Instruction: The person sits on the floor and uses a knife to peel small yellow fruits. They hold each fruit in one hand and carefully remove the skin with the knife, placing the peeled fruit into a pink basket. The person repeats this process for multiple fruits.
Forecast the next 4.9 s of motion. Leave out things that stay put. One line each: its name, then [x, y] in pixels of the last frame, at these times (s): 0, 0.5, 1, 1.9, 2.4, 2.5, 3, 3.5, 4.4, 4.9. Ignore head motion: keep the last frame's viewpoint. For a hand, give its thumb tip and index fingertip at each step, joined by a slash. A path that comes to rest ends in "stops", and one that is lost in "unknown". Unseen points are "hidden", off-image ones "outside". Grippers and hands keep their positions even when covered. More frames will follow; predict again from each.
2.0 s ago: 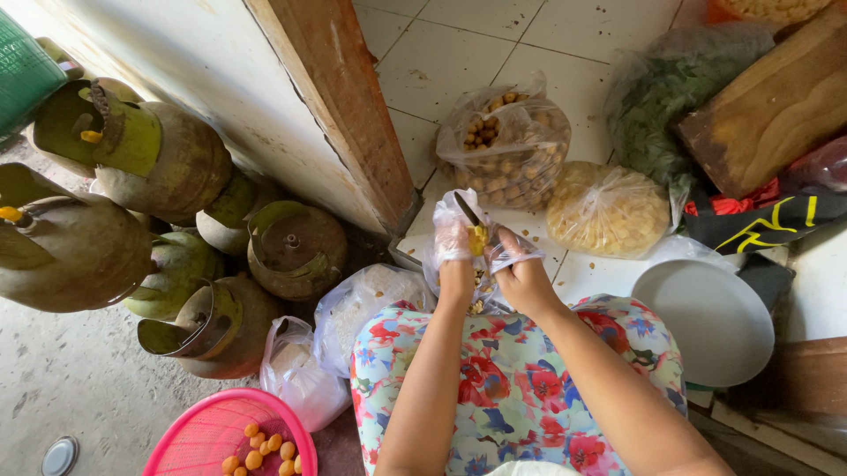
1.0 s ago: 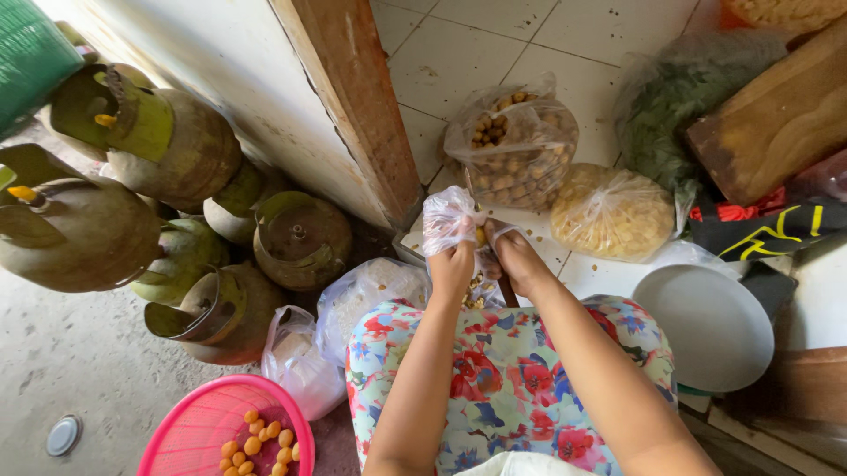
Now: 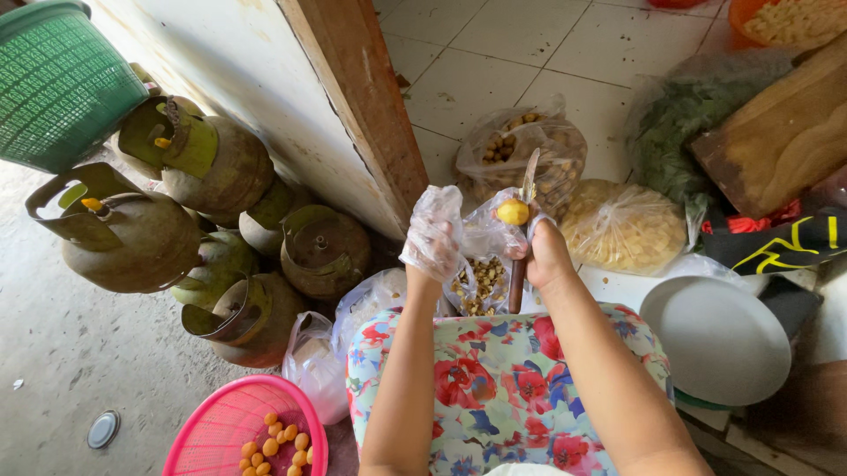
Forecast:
small yellow potato-like fruit: [512, 212] [506, 217] [506, 218] [465, 232] [444, 236] [444, 235] [467, 239] [460, 236] [449, 233] [471, 239]
knife with dark wooden handle: [525, 198] [520, 203] [523, 203] [459, 213] [483, 209] [483, 206] [462, 222] [462, 231] [449, 243] [463, 226]
left hand: [440, 226]/[441, 213] [474, 235]/[455, 203] [453, 222]/[483, 236] [445, 227]/[459, 223] [414, 226]/[440, 225] [415, 227]/[439, 226] [456, 221]/[443, 203] [444, 214]/[454, 199] [453, 225]/[447, 211] [475, 230]/[475, 216]
right hand: [527, 202]/[502, 208] [523, 208]/[502, 213] [527, 209]/[506, 220] [469, 237]/[470, 221] [500, 230]/[491, 211] [511, 234]/[491, 210] [476, 242]/[465, 224] [475, 243]/[470, 235] [475, 262]/[461, 243] [488, 246]/[478, 225]

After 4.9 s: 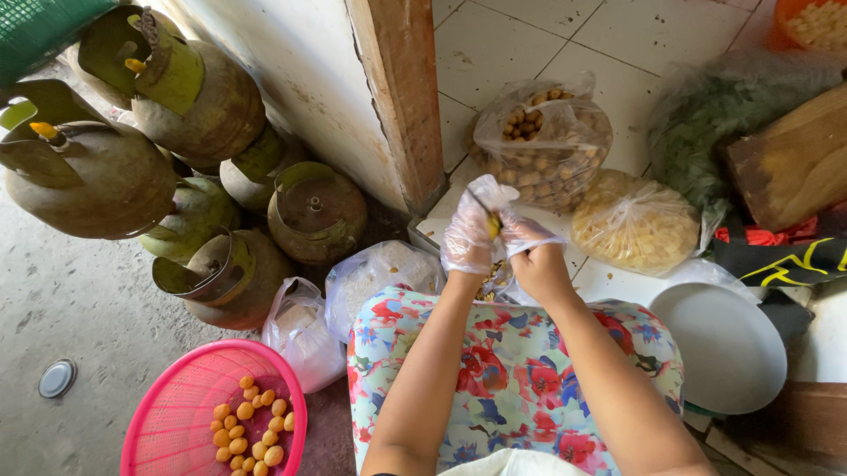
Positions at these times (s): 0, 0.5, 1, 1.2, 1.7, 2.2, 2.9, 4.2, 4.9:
small yellow potato-like fruit: [491, 226] [470, 220] [472, 217] [480, 225] [478, 221] [491, 229] [500, 231] [482, 208] [484, 213]
knife with dark wooden handle: [488, 213] [485, 228] [475, 229] [476, 223] [491, 220] [494, 211] [508, 209] [490, 222] [496, 225]
left hand: [496, 217]/[498, 203] [441, 205]/[467, 207] [468, 210]/[462, 202] [464, 206]/[475, 208] [453, 207]/[474, 205] [477, 209]/[479, 205] [480, 203]/[490, 217] [473, 200]/[482, 193] [469, 196]/[485, 198]
right hand: [513, 237]/[505, 213] [500, 247]/[493, 232] [503, 254]/[492, 232] [504, 246]/[496, 226] [509, 242]/[506, 229] [515, 238]/[509, 223] [524, 234]/[521, 222] [509, 243]/[501, 222] [518, 249]/[512, 237]

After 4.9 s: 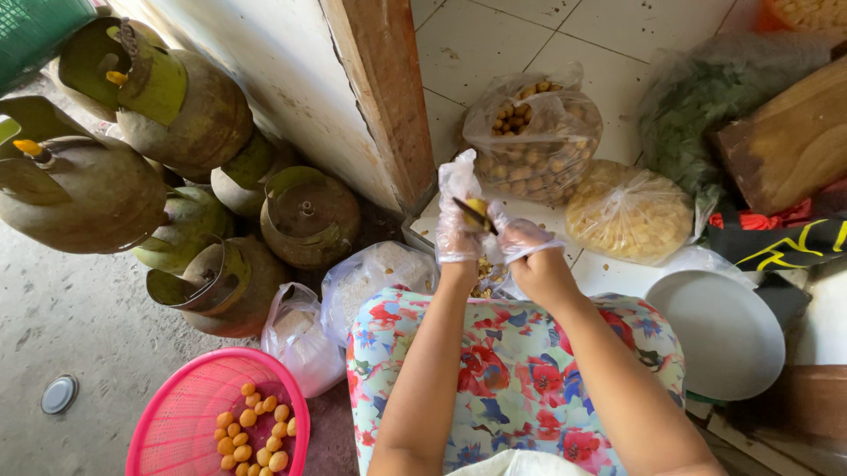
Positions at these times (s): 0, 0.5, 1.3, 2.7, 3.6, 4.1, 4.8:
left hand: [458, 193]/[474, 195] [451, 206]/[455, 197] [450, 204]/[451, 186] [455, 200]/[452, 181] [448, 195]/[469, 195] [452, 195]/[451, 174] [465, 205]/[477, 200]
right hand: [509, 246]/[502, 233] [500, 246]/[491, 231] [503, 246]/[499, 234] [502, 247]/[498, 235] [499, 245]/[490, 230] [498, 240]/[490, 220] [514, 240]/[507, 224]

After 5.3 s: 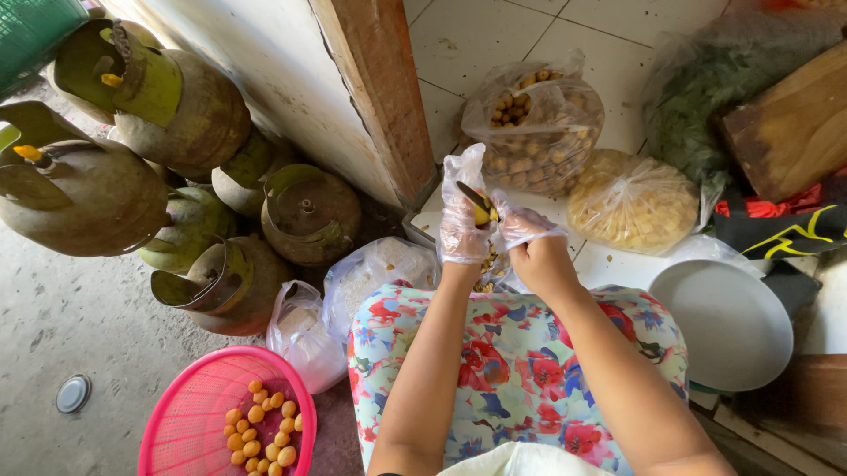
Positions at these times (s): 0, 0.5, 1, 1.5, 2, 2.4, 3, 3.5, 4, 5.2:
knife with dark wooden handle: [486, 208] [485, 214] [485, 201] [471, 220] [491, 198] [508, 181] [499, 189] [485, 203] [492, 199] [489, 210]
left hand: [475, 201]/[481, 192] [449, 191]/[464, 184] [494, 214]/[478, 186] [445, 197]/[469, 198] [495, 215]/[485, 203] [481, 203]/[469, 189] [484, 207]/[488, 203] [452, 183]/[468, 182] [468, 210]/[488, 197] [482, 189]/[479, 177]
right hand: [508, 231]/[505, 218] [505, 236]/[500, 219] [506, 225]/[499, 208] [498, 243]/[486, 215] [511, 224]/[505, 204] [530, 214]/[515, 183] [509, 217]/[503, 187] [502, 229]/[494, 207] stops

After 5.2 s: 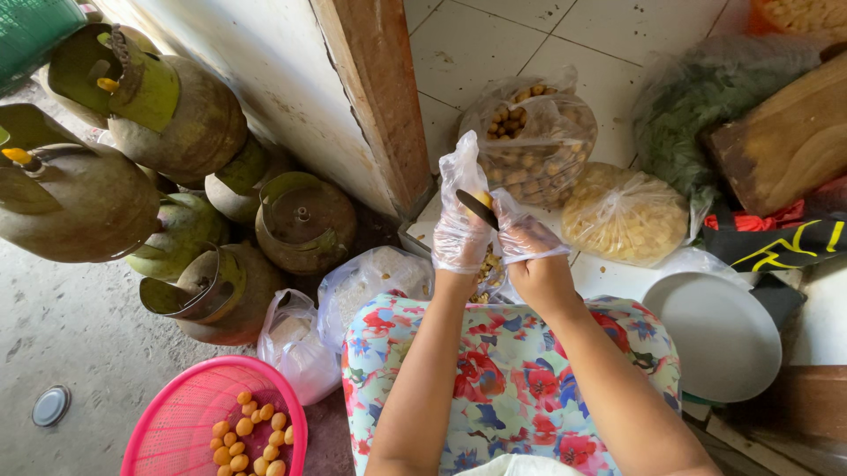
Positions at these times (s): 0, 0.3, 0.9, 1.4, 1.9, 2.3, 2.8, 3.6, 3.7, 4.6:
small yellow potato-like fruit: [482, 202] [488, 208] [487, 206] [485, 203] [489, 207] [505, 216] [490, 211] [492, 208] [481, 203] [476, 208]
knife with dark wooden handle: [490, 218] [500, 213] [499, 216] [491, 218] [493, 216] [513, 201] [502, 213] [508, 209] [510, 205] [486, 224]
left hand: [483, 197]/[479, 185] [492, 215]/[479, 176] [491, 196]/[495, 190] [483, 215]/[485, 204] [482, 218]/[483, 212] [501, 225]/[503, 218] [482, 216]/[493, 208] [490, 219]/[490, 201] [474, 213]/[477, 191] [482, 200]/[481, 186]
right hand: [507, 237]/[497, 209] [513, 232]/[506, 206] [515, 238]/[513, 228] [514, 239]/[504, 222] [518, 238]/[508, 221] [528, 222]/[520, 207] [521, 235]/[517, 221] [520, 230]/[515, 236] [522, 230]/[516, 235] [509, 245]/[502, 231]

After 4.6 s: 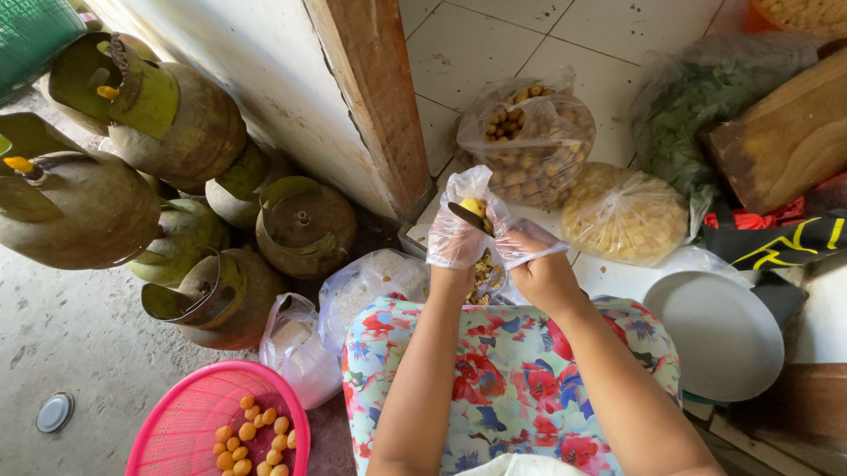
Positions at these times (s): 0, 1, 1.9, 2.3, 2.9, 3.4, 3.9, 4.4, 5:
small yellow potato-like fruit: [472, 209] [488, 213] [474, 206] [459, 205] [454, 209] [459, 211] [465, 211] stops
knife with dark wooden handle: [482, 225] [508, 206] [494, 215] [470, 231] [461, 227] [460, 223] [486, 215] [478, 221] [480, 219]
left hand: [478, 201]/[477, 188] [487, 221]/[482, 195] [461, 217]/[472, 189] [462, 200]/[459, 182] [454, 209]/[461, 198] [465, 213]/[465, 203] [461, 217]/[468, 202] [460, 217]/[472, 205] [465, 207]/[473, 202]
right hand: [506, 246]/[498, 232] [520, 229]/[520, 232] [504, 235]/[499, 219] [489, 247]/[490, 237] [487, 248]/[473, 223] [488, 244]/[473, 215] [502, 237]/[496, 225] stops

